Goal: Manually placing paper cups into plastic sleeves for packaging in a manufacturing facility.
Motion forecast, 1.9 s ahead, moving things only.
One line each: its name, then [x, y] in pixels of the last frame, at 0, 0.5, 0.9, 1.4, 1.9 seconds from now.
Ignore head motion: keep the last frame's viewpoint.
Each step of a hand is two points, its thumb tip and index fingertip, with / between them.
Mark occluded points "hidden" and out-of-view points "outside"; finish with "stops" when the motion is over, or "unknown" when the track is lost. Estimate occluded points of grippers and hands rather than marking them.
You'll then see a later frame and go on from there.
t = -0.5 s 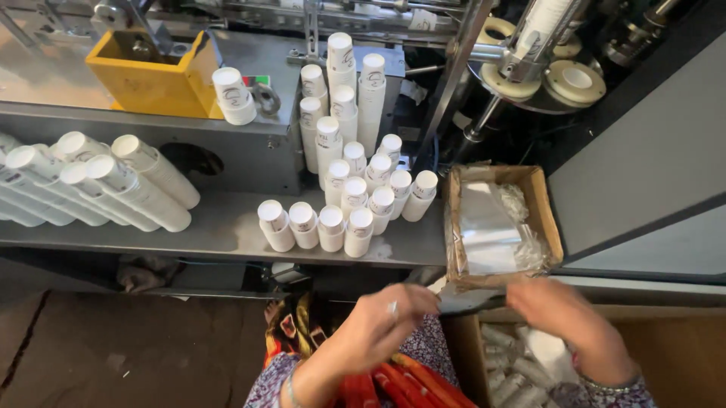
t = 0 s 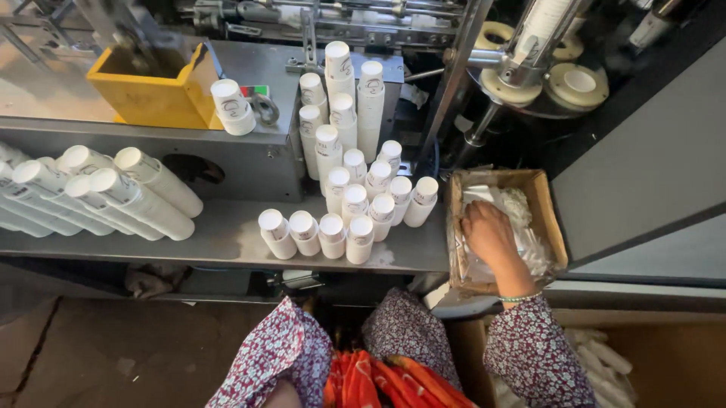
clear plastic sleeve: [485, 236] [490, 256] [426, 368] [403, 378] [379, 371]
short stack of white paper cups: [421, 203] [421, 203] [421, 203] [417, 214] [396, 261]
right hand: [465, 220]/[467, 210] [492, 225]/[492, 222] [455, 312]/[458, 308] [423, 212]/[435, 202] [409, 257]/[413, 244]

